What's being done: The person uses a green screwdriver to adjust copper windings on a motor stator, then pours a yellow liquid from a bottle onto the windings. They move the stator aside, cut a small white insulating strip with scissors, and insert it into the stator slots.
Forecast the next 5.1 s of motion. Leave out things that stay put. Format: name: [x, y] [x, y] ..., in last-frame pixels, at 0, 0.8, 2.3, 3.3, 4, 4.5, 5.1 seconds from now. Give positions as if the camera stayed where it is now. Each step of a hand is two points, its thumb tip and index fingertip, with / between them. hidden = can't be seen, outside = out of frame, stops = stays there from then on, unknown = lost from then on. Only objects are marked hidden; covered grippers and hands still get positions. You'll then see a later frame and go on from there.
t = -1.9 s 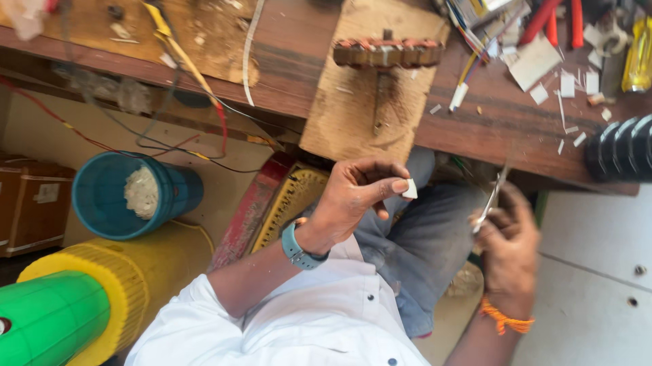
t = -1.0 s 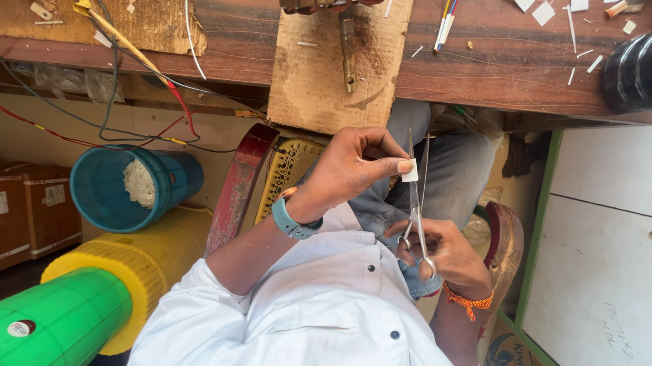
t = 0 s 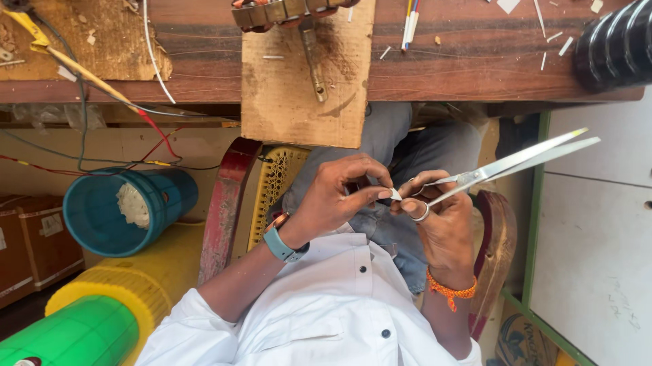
steel scissors: [484, 174] [482, 172] [391, 180] [481, 167] [478, 152] [382, 186] [376, 180]
small white insulating strip: [395, 195] hidden [376, 142] [393, 177] [397, 171] [364, 145] [359, 138]
left hand: [388, 197]/[387, 187] [396, 184]/[403, 170] [375, 129]/[376, 130] [397, 185]/[397, 168] [390, 171]/[397, 148] [362, 137]/[367, 130] [352, 133]/[355, 124]
right hand: [405, 202]/[414, 180] [404, 181]/[428, 169] [381, 250]/[368, 208] [402, 189]/[417, 171] [395, 187]/[408, 161] [378, 263]/[352, 208] [369, 253]/[350, 206]

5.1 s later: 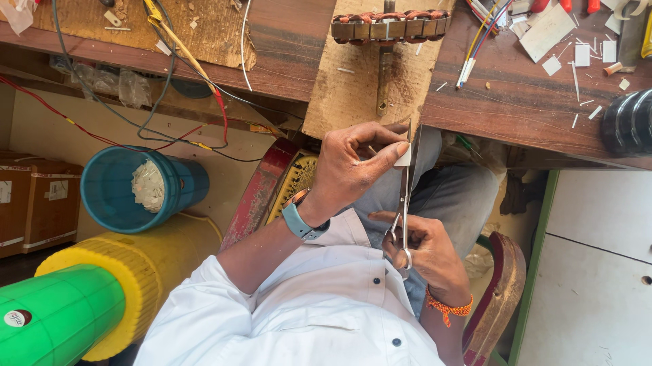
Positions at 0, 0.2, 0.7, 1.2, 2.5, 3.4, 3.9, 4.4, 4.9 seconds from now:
steel scissors: [406, 198] [406, 196] [405, 195] [438, 190] [408, 200] [557, 78] stops
small white insulating strip: [403, 156] [401, 154] [399, 151] [400, 139] [407, 151] [367, 135] [401, 141] [417, 161] [443, 191]
left hand: [399, 149]/[402, 142] [398, 148]/[401, 141] [395, 139]/[399, 135] [398, 141]/[403, 117] [404, 141]/[407, 144] [362, 138]/[365, 132] [394, 141]/[391, 136] [412, 163]/[414, 159] [436, 195]/[433, 189]
right hand: [393, 262]/[374, 220] [391, 262]/[373, 220] [384, 256]/[379, 228] [390, 243]/[393, 198] [378, 256]/[382, 238] [559, 129]/[576, 114] [565, 104]/[570, 82] [419, 165]/[424, 158] [443, 200]/[455, 197]

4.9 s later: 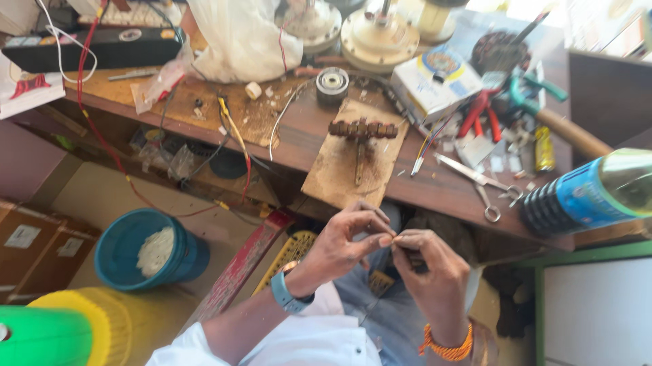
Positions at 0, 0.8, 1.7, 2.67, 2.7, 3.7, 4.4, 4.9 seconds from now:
small white insulating strip: [394, 239] hidden [376, 214] hidden hidden [372, 246] [394, 234] [423, 193]
left hand: [388, 240]/[389, 240] [333, 210]/[330, 203] [361, 213]/[363, 205] [361, 218]/[358, 212] [361, 220]/[359, 212] [367, 245]/[364, 240] [367, 142]/[363, 93] [375, 138]/[373, 70]
right hand: [394, 247]/[402, 241] [352, 214]/[352, 207] [384, 221]/[394, 213] [378, 226]/[379, 222] [379, 227]/[380, 223] [372, 249]/[375, 255] [398, 237]/[398, 238] [420, 196]/[430, 188]

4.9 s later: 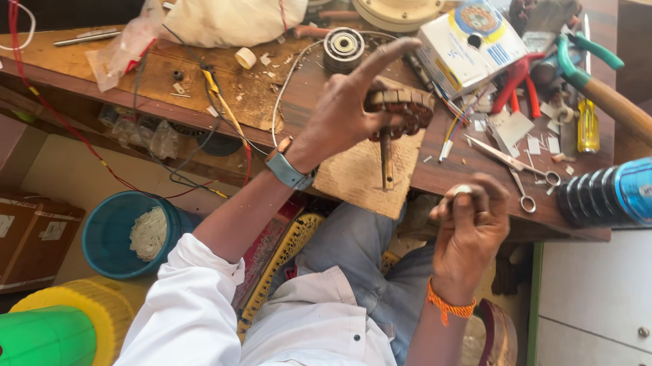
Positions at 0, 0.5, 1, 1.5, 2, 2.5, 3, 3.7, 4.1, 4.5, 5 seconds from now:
small white insulating strip: [463, 190] [405, 133] [405, 136] [426, 110] [417, 116] [424, 115] [431, 113] [419, 106] [414, 113] [412, 113] [424, 117]
copper-wound motor stator with shaft: [392, 107] [385, 110] [388, 112] [392, 111] [397, 112] [398, 117] [403, 117] [395, 111] [399, 114] [398, 116] [413, 118]
left hand: [403, 122]/[411, 38] [398, 125]/[399, 54] [401, 125]/[406, 98] [407, 120]/[409, 94] [416, 123]/[419, 95] [413, 126]/[423, 89] [421, 122]/[427, 96] [411, 111]/[413, 92] [409, 115]/[411, 99] [412, 125]/[412, 100] [419, 126]/[428, 102]
right hand: [459, 195]/[470, 184] [409, 131]/[411, 129] [406, 133]/[411, 132] [430, 110]/[436, 105] [428, 117]/[427, 111] [429, 118]/[437, 113] [435, 116]/[444, 113] [425, 108]/[429, 103] [429, 115]/[427, 107] [423, 114]/[423, 107] [437, 121]/[432, 115]

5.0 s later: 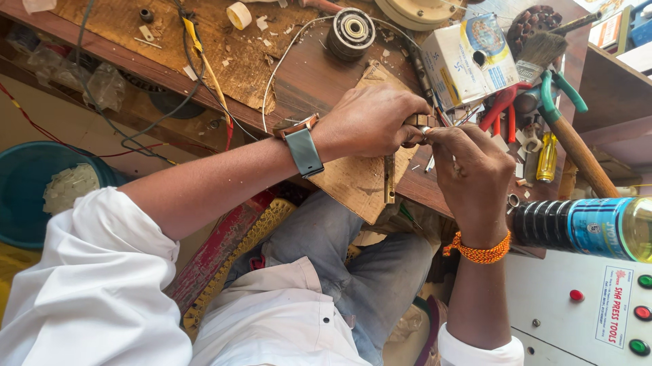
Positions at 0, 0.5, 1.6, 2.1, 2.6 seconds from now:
small white insulating strip: [425, 130] hidden [397, 157] [390, 167] hidden
copper-wound motor stator with shaft: [412, 128] [417, 124] [387, 149] [384, 157] [384, 158]
left hand: [416, 137]/[426, 114] [420, 128]/[419, 115] [394, 164]/[389, 123] [393, 169]/[382, 139] [390, 172]/[382, 144]
right hand: [436, 137]/[434, 131] [436, 129]/[436, 121] [391, 162]/[410, 134] [387, 168]/[404, 143] [386, 171]/[401, 154]

